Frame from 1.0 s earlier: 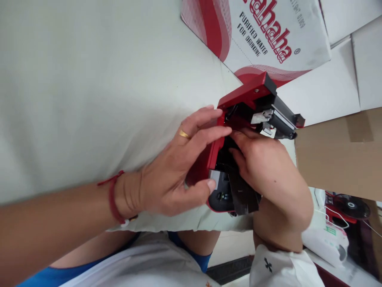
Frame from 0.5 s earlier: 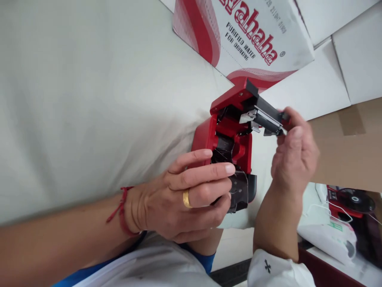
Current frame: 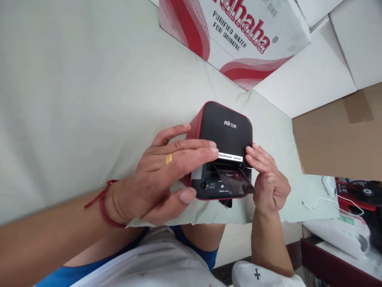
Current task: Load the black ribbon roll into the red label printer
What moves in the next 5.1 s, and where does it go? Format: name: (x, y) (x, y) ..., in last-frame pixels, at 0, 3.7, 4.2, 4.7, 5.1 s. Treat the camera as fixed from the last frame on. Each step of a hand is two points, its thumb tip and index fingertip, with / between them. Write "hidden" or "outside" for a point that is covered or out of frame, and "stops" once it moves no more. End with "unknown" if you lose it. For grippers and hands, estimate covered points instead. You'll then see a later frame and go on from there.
red label printer with black lid: (222, 151) (230, 149) (230, 147) (229, 151) (227, 147)
black ribbon roll with wide core: (226, 203) hidden hidden (212, 137) (221, 142)

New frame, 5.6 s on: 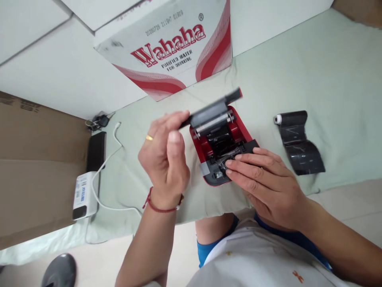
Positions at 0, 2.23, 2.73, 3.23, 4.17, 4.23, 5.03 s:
slim black ribbon roll with long tail: (291, 119) (291, 119) (291, 120) (261, 150) (208, 141) (210, 138) (229, 161)
black ribbon roll with wide core: (220, 137) hidden (264, 140) stops
left hand: (179, 135)/(190, 107) (207, 167)/(186, 125) stops

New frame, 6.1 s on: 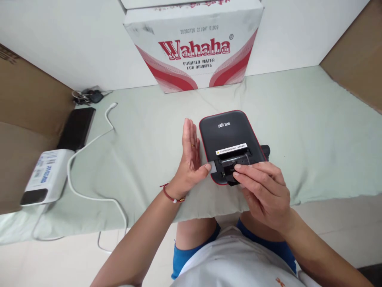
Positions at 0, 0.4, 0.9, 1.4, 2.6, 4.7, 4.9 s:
slim black ribbon roll with long tail: (235, 163) (224, 143) (226, 140) (300, 141) (226, 137) hidden hidden
left hand: (214, 169)/(187, 121) (214, 167)/(194, 121) (205, 154)/(198, 124) (192, 138)/(199, 131) (197, 117)/(204, 125) (221, 168)/(205, 108) (221, 169)/(197, 107)
right hand: (247, 182)/(233, 177) (245, 169)/(235, 167) (232, 137)/(228, 137) (297, 150)/(300, 138) (228, 138)/(219, 132) unknown

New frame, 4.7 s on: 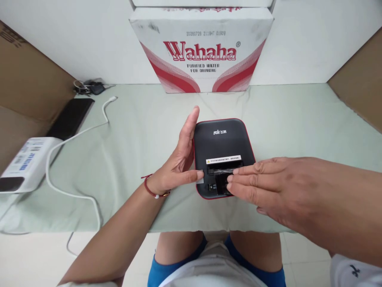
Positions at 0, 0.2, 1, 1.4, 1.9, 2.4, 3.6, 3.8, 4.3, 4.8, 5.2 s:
slim black ribbon roll with long tail: hidden hidden (221, 149) (218, 151) (219, 152) (289, 133) (287, 184) (230, 147) (218, 153) (225, 164) (225, 164)
left hand: (209, 181)/(199, 113) (209, 182)/(192, 111) (203, 179)/(194, 122) (201, 181)/(195, 121) (200, 181)/(202, 128) (197, 178)/(202, 128) (198, 174)/(203, 128) (199, 175)/(203, 128) (200, 176)/(198, 124) (165, 164)/(176, 120) (173, 167)/(204, 165)

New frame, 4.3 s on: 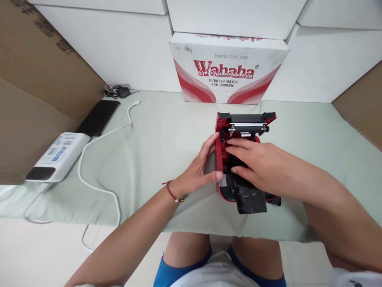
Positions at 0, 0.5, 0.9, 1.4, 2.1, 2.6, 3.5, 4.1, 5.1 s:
slim black ribbon roll with long tail: (238, 159) (247, 169) (247, 169) (246, 189) (239, 156) (260, 163) (312, 179) stops
black ribbon roll with wide core: (274, 199) (274, 199) (274, 199) (274, 199) (274, 199) (274, 199) (310, 223) (240, 151) (240, 161)
left hand: (222, 179)/(221, 132) (197, 165)/(206, 128) (202, 168)/(226, 169) (225, 181)/(215, 131) (223, 180)/(217, 130) (225, 180)/(221, 132) (223, 179)/(222, 134) (226, 180)/(223, 134) (211, 125)/(233, 129)
right hand: (233, 165)/(226, 162) (272, 149)/(257, 138) (269, 176)/(255, 168) (256, 209)/(247, 193) (243, 156)/(237, 155) unknown

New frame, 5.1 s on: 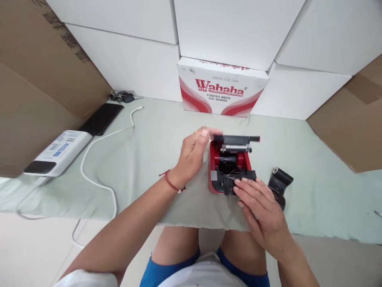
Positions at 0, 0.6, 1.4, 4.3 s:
slim black ribbon roll with long tail: (282, 176) (282, 176) (282, 176) (233, 155)
black ribbon roll with wide core: (229, 162) (230, 181) (227, 161) (261, 189)
left hand: (207, 130)/(223, 135) (216, 173)/(225, 169) (216, 176)/(208, 139) unknown
right hand: (245, 202)/(231, 189) (245, 201)/(231, 189) (243, 193)/(232, 189) (236, 156)/(228, 148)

